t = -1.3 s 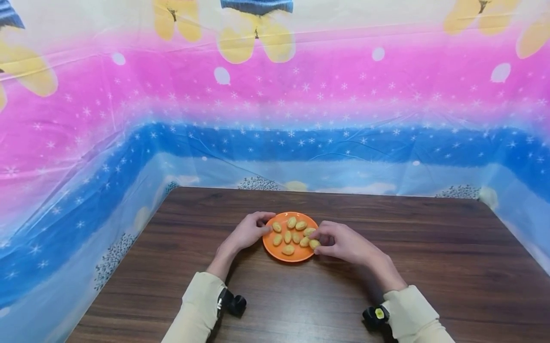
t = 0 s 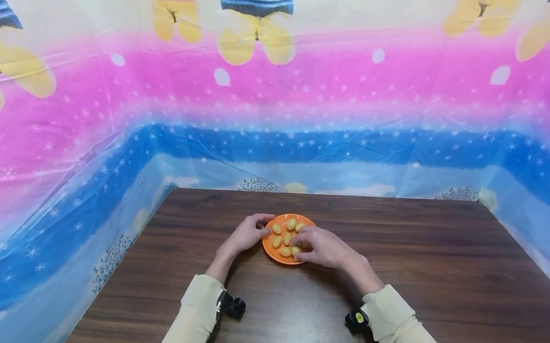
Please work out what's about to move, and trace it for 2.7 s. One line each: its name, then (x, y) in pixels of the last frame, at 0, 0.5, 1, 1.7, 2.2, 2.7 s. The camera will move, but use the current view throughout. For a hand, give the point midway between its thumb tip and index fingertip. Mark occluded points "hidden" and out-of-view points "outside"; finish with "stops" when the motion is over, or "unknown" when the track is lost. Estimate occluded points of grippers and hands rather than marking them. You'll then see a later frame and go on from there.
right hand: (286, 248) (284, 248) (295, 240) (323, 234) (343, 228) (346, 228)

